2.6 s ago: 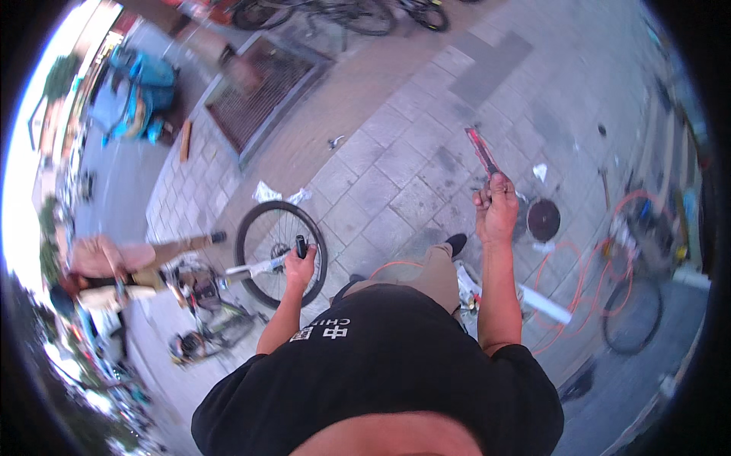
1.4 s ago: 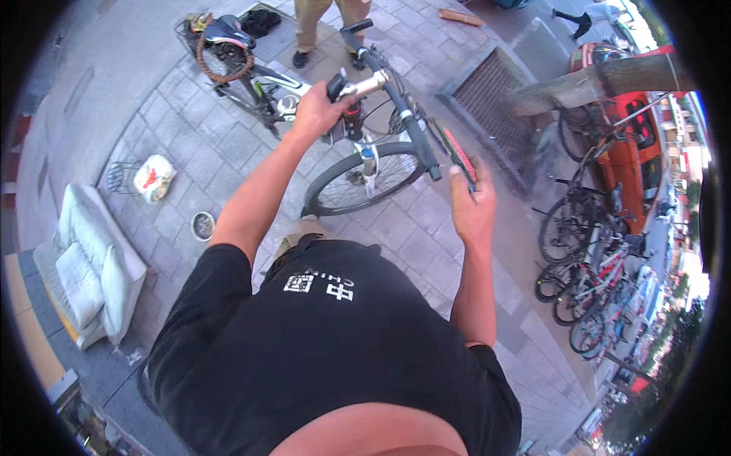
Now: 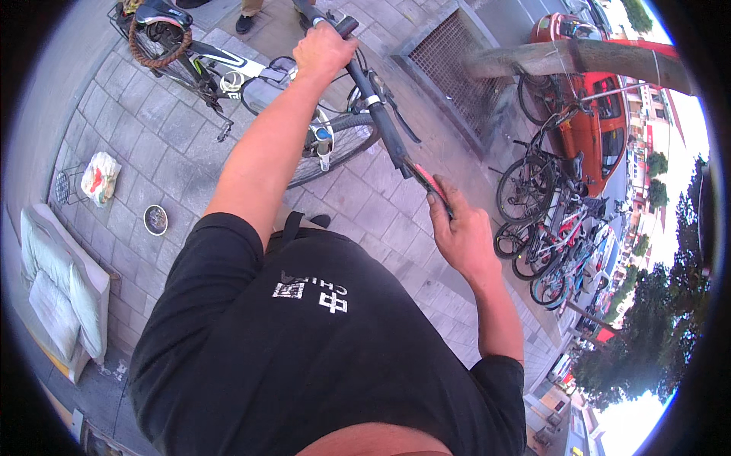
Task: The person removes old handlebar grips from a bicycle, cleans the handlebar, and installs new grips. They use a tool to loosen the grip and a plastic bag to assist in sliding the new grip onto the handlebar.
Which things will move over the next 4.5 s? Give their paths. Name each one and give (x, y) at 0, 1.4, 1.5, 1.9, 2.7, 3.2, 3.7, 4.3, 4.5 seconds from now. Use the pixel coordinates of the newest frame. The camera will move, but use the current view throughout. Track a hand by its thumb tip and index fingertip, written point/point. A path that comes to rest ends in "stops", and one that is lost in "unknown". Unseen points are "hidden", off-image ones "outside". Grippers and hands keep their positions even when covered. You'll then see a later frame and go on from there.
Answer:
red utility knife: (426, 181) (419, 151) (420, 152) (431, 145) (327, 68) (351, 76) stops
worn black rubber grip: (345, 27) (344, 28) (342, 28) (339, 27) (300, 36) (342, 42) (341, 38) stops
worn black rubber grip: (388, 135) (388, 135) (388, 135) (388, 135) (392, 138) (393, 150) (389, 143) stops
left hand: (352, 45)/(325, 36) (356, 44)/(332, 44) (353, 45)/(327, 42) (349, 44)/(324, 40) (334, 38)/(330, 49) (360, 44)/(347, 49) stops
right hand: (435, 200)/(440, 180) (426, 167)/(432, 148) (425, 169)/(431, 150) (440, 159)/(448, 143) (395, 119)/(401, 128) (394, 133)/(396, 148) (397, 139)/(395, 147) (400, 143)/(395, 149) (397, 148)/(393, 151)

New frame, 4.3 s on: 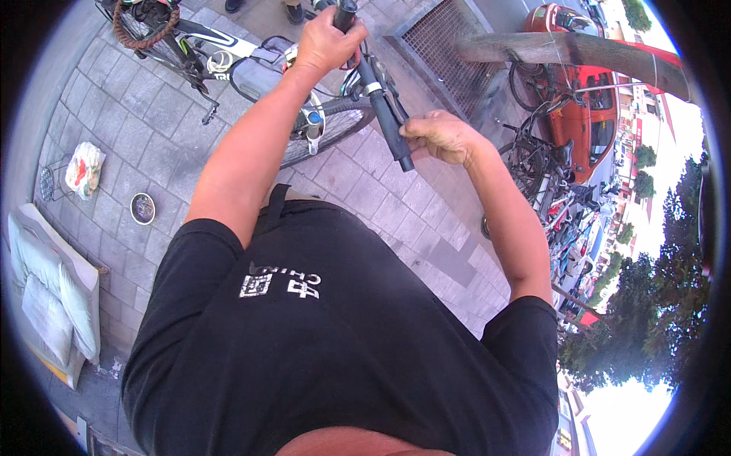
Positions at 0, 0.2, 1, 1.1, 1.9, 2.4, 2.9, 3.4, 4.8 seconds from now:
red utility knife: (355, 54) (353, 55) (347, 51) (347, 50) (340, 47) (322, 35) (340, 39) (345, 49) (373, 244)
worn black rubber grip: (344, 16) (341, 18) (332, 19) (331, 20) (324, 12) (306, 3) (324, 4) (328, 13) (374, 239)
worn black rubber grip: (391, 127) (388, 128) (384, 130) (386, 130) (370, 135) (355, 150) (505, 104) (403, 140) (370, 243)
left hand: (363, 25)/(348, 25) (363, 26)/(348, 25) (359, 23)/(347, 23) (357, 24)/(344, 25) (353, 20)/(339, 27) (335, 10)/(329, 18) (349, 12)/(338, 20) (355, 20)/(344, 26) (367, 248)/(358, 239)
right hand: (404, 130)/(397, 135) (399, 134)/(394, 137) (395, 142)/(389, 145) (400, 144)/(392, 146) (382, 150)/(371, 150) (355, 172)/(346, 155) (513, 141)/(499, 116) (395, 135)/(395, 135) (362, 245)/(357, 241)

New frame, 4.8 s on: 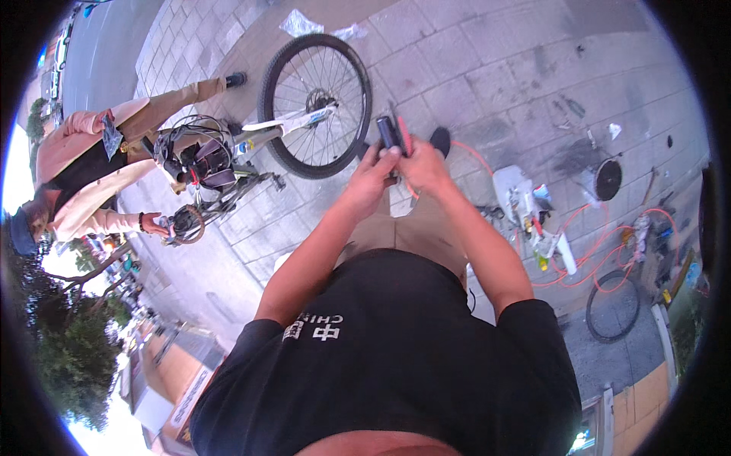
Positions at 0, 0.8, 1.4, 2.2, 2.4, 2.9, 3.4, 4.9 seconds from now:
red utility knife: (403, 132) (450, 101) (436, 108) stops
worn black rubber grip: (387, 132) (446, 102) stops
worn black rubber grip: (396, 137) (433, 106) (445, 96) stops
clear plastic bag of grip parts: (111, 137) (111, 137) (111, 137) (111, 137) (142, 101) (131, 182) (159, 256) (198, 233)
left hand: (392, 149)/(395, 141) (349, 184)/(351, 186) (338, 178)/(334, 171) (147, 106)/(162, 103) (140, 107)/(154, 93) (136, 205)/(130, 181) (240, 234)/(155, 192) (300, 207)/(253, 158)
right hand: (385, 153)/(393, 146) (448, 111)/(456, 110) (449, 152)/(453, 150) (348, 64)/(353, 65) (324, 62)/(330, 61) (154, 168)/(166, 149) (180, 222)/(195, 206) (235, 244)/(228, 218)

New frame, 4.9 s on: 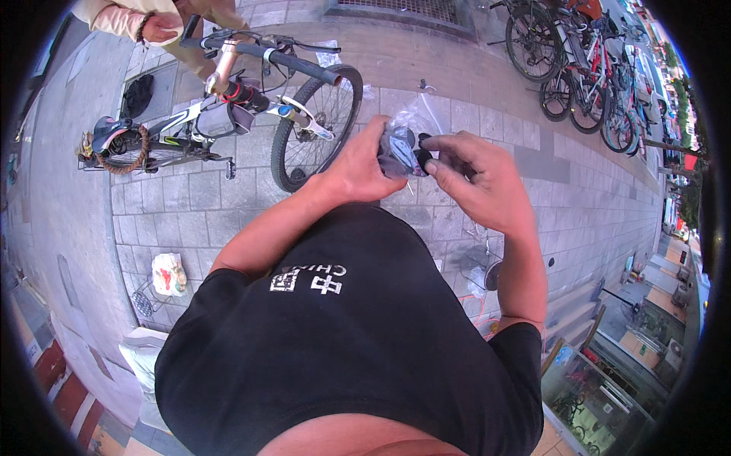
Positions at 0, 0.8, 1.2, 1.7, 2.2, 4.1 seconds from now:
clear plastic bag of grip parts: (409, 137) (406, 137) (373, 135) (279, 126) (309, 140) (347, 134)
new dark lock-on grip: (424, 157) (443, 138) (453, 124) (408, 113) (422, 159) (390, 183)
left hand: (409, 182)/(393, 126) (408, 178)/(390, 134) (375, 166)/(361, 138) (291, 152)/(269, 118) (316, 169)/(304, 132) (342, 145)/(332, 133)
right hand: (439, 168)/(433, 149) (481, 123)/(457, 120) (494, 114)/(480, 104) (447, 119)/(434, 107) (416, 97)/(399, 109) (380, 135)/(365, 123)

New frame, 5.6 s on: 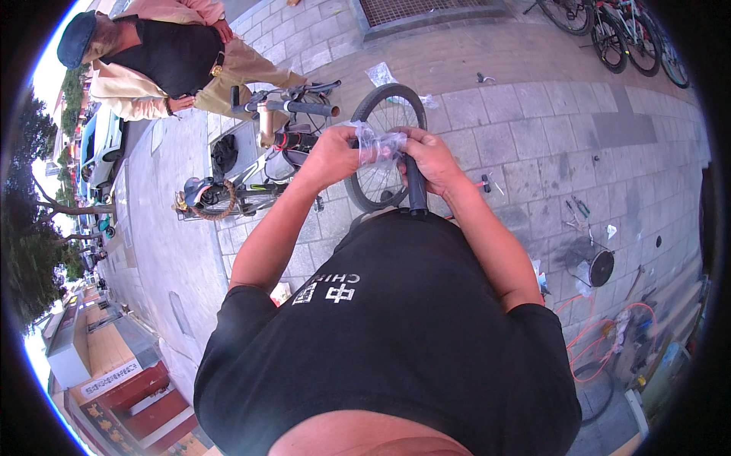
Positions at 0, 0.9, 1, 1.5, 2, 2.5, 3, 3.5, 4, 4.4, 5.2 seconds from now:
clear plastic bag of grip parts: (379, 146) (456, 177) stops
new dark lock-on grip: (416, 182) (457, 205) (454, 200) (445, 216) (485, 173) (457, 131) (427, 129) (420, 133) (430, 135) (432, 139) (429, 142)
small black lock ring: (353, 142) (394, 233) (393, 237) (395, 235) (435, 162) (411, 135) (380, 130) (372, 123) (378, 130) (383, 135) (381, 137)
left hand: (382, 151)/(380, 147) (391, 231)/(393, 232) (390, 236)/(392, 237) (393, 235)/(393, 235) (429, 166)/(434, 157) (407, 157)/(401, 117) (380, 150)/(375, 118) (370, 137)/(367, 108) (380, 147)/(372, 115) (384, 154)/(371, 121) (378, 150)/(384, 118)
right hand: (398, 141)/(388, 134) (465, 189)/(463, 188) (463, 187)/(462, 187) (457, 209)/(452, 209) (506, 166)/(503, 155) (493, 134)/(504, 113) (447, 138)/(473, 96) (440, 153)/(469, 96) (454, 157)/(473, 106) (457, 157)/(464, 119) (456, 163)/(459, 144)

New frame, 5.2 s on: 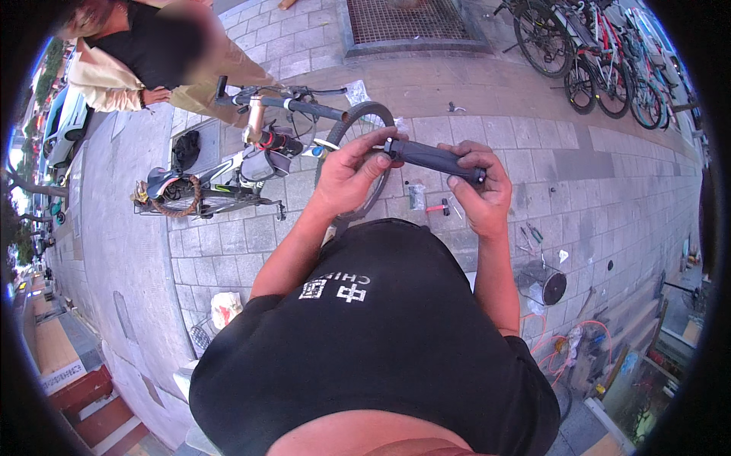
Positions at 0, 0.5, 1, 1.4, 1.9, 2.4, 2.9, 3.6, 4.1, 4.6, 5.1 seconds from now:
new dark lock-on grip: (435, 160) (436, 159) (451, 158) (440, 159) (441, 159) (446, 163) (419, 167) (392, 128) (394, 118) (376, 115) (368, 118)
small black lock ring: (391, 148) (392, 146) (386, 144) (392, 147) (394, 150) (402, 151) (392, 141) (365, 117) (368, 111) (352, 110) (350, 114)
left hand: (387, 160)/(395, 131) (393, 166)/(394, 133) (383, 145)/(396, 128) (386, 143)/(402, 132) (389, 161)/(399, 136) (396, 166)/(403, 139) (384, 151)/(390, 134) (345, 127)/(347, 129) (279, 109)/(266, 115) (273, 109)/(266, 118) (275, 110)/(268, 120)
right hand: (455, 181)/(463, 164) (453, 180)/(464, 155) (463, 178)/(475, 151) (458, 180)/(468, 155) (457, 180)/(469, 156) (462, 182)/(469, 158) (424, 188)/(426, 164) (396, 138)/(402, 126) (395, 128)/(406, 115) (385, 129)/(381, 102) (366, 130)/(367, 114)

